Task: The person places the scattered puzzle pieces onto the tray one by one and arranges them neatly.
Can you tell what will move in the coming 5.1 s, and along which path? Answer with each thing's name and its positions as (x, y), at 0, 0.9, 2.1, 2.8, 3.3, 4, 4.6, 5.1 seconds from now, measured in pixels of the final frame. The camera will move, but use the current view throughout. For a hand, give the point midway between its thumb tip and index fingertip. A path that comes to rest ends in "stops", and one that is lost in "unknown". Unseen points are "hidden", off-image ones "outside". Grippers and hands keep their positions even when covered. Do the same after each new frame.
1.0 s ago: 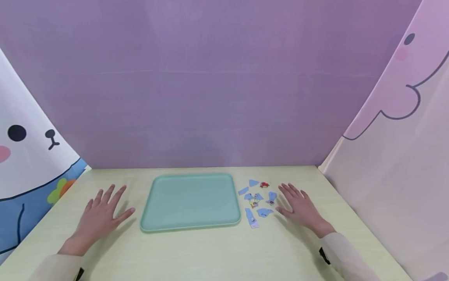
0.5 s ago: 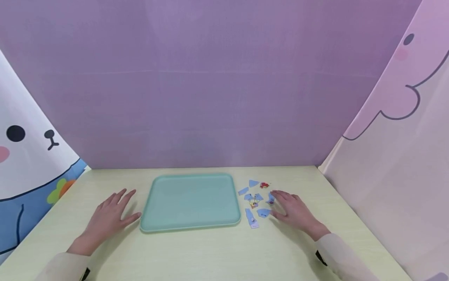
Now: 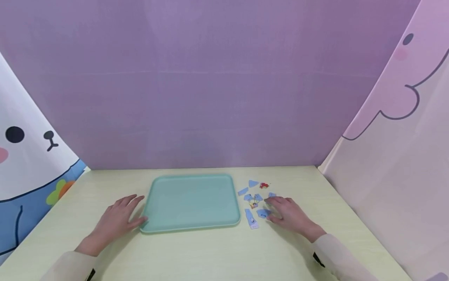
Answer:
wide light-blue puzzle piece: (263, 213) (263, 213) (263, 212) (262, 208) (251, 203) (225, 203) (208, 199) (198, 194)
left hand: (142, 208) (148, 214) stops
right hand: (265, 210) (262, 215) (261, 215) (259, 211) (248, 205) (221, 205) (205, 202) (194, 195)

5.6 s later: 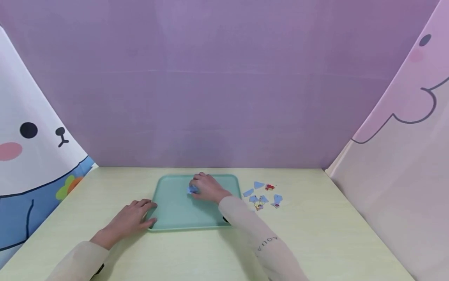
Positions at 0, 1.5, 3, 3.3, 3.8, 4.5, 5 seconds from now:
wide light-blue puzzle piece: (193, 190) (177, 185) stops
right hand: (189, 191) (173, 187) (175, 184) (179, 186) (185, 194) (200, 202) (215, 206)

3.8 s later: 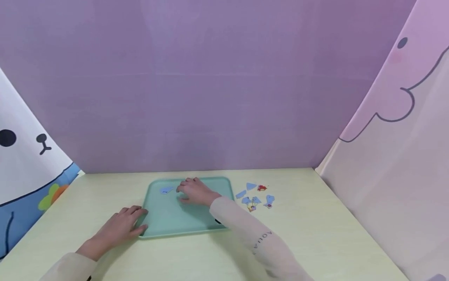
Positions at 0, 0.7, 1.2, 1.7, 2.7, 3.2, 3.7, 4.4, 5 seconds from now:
long blue puzzle piece with pale end: (250, 222) (250, 222) (250, 222) (250, 222) (250, 222) (250, 222) (250, 222) (248, 220) (242, 211)
right hand: (177, 198) (193, 205) (208, 209) (225, 212) (244, 223) (245, 224) (245, 224) (244, 221) (238, 211)

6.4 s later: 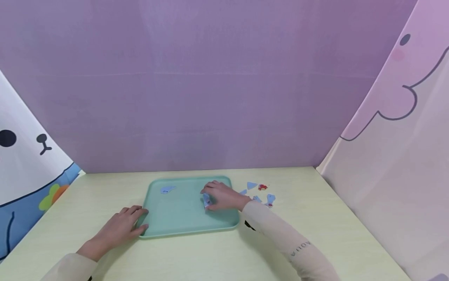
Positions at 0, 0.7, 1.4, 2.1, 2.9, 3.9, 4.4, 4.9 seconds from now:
long blue puzzle piece with pale end: (207, 201) (193, 192) (190, 188) stops
right hand: (202, 201) (188, 194) (183, 191) (182, 190) (185, 189) (204, 190) (216, 194) (227, 195)

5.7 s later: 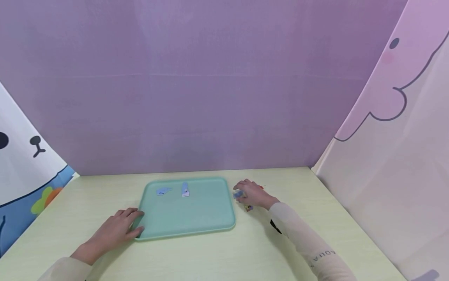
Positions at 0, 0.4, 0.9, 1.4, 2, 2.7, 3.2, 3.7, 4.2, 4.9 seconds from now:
small narrow blue puzzle piece: (238, 194) (238, 194) (238, 194) (238, 194) (238, 195) (238, 194) (234, 189) (222, 190) (209, 190) (200, 187)
right hand: (234, 196) (234, 196) (234, 196) (233, 196) (232, 198) (232, 197) (228, 192) (217, 193) (205, 193) (196, 189)

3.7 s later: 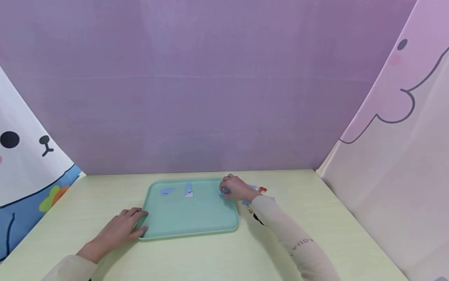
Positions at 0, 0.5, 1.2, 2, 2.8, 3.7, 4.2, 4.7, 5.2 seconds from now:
small narrow blue puzzle piece: (225, 191) (212, 191) (204, 187) stops
right hand: (221, 194) (209, 194) (200, 190) (199, 191) (202, 191) (218, 195) (229, 198) (239, 201) (244, 205)

